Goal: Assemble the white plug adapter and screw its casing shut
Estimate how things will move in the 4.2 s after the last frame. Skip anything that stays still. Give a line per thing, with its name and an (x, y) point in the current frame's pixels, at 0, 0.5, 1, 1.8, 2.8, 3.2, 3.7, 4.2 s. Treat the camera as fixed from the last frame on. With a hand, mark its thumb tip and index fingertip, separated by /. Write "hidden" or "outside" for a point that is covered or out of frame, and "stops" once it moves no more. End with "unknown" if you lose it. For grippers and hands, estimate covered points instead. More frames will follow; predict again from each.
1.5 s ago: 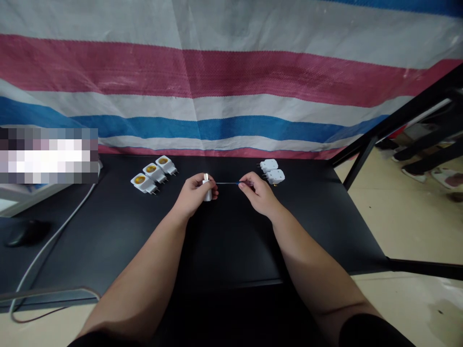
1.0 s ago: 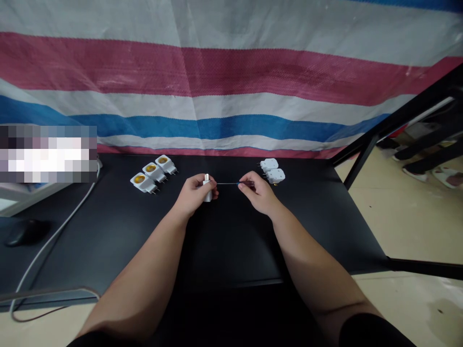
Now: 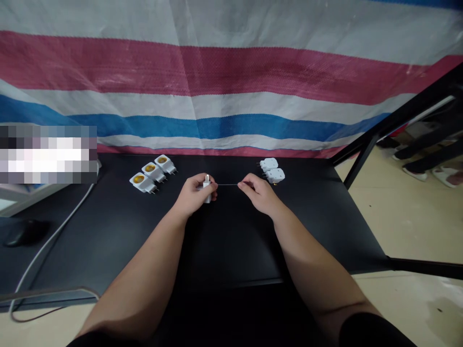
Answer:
white plug adapter: (208, 189) (209, 191) (207, 191) (206, 189) (209, 191) (208, 192) (210, 192) (217, 192)
small blue and red screwdriver: (237, 184) (239, 186) (236, 187) (234, 184) (235, 186) (236, 186) (238, 188) (245, 187)
left hand: (220, 186)/(215, 187) (222, 189)/(216, 189) (218, 188)/(214, 187) (217, 187)/(213, 186) (219, 189)/(214, 189) (219, 189)/(215, 188) (219, 187)/(218, 182) (224, 182)/(225, 184)

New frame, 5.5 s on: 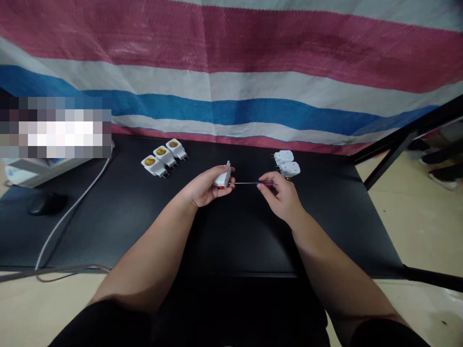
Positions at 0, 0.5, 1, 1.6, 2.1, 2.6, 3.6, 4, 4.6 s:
right hand: (258, 185)/(258, 182) (258, 186)/(258, 181) (259, 186)/(260, 182) (261, 186)/(260, 182) (258, 183)/(258, 189) (260, 184)/(261, 186) (261, 180)/(262, 189) (257, 181)/(260, 193) (251, 188)/(255, 187)

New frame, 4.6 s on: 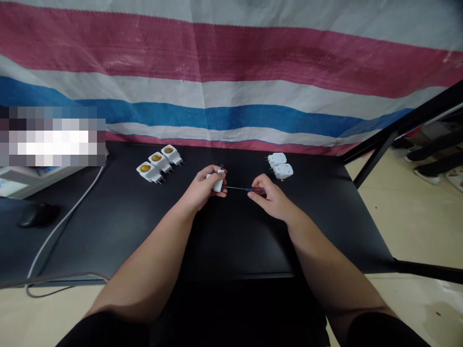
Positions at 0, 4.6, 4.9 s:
right hand: (247, 191)/(251, 190) (254, 176)/(251, 170) (248, 183)/(245, 177)

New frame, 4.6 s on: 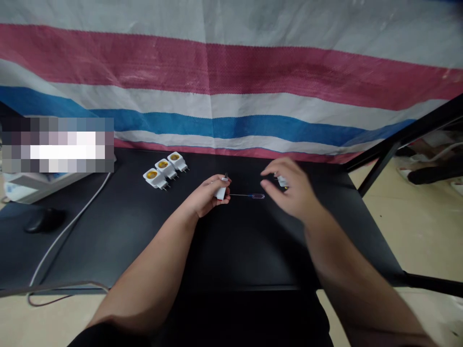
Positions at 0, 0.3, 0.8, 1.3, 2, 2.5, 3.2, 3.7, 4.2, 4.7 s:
white plug adapter: (222, 190) (219, 188) (216, 185) (217, 186) (218, 185) (218, 186) (221, 186) (218, 181) stops
left hand: (229, 183)/(228, 182) (225, 180)/(226, 179) (221, 176)/(224, 176) (221, 176)/(225, 177) (226, 177)/(224, 176) (223, 176)/(222, 177) (225, 178)/(225, 177) (233, 180)/(223, 175) stops
right hand: (259, 185)/(256, 179) (252, 192)/(250, 186) (256, 190)/(254, 185) (255, 192)/(253, 187) (256, 191)/(253, 186) (253, 193)/(250, 187) (254, 193)/(251, 188) (254, 190)/(253, 195) (250, 194)/(255, 196) (253, 188)/(257, 200)

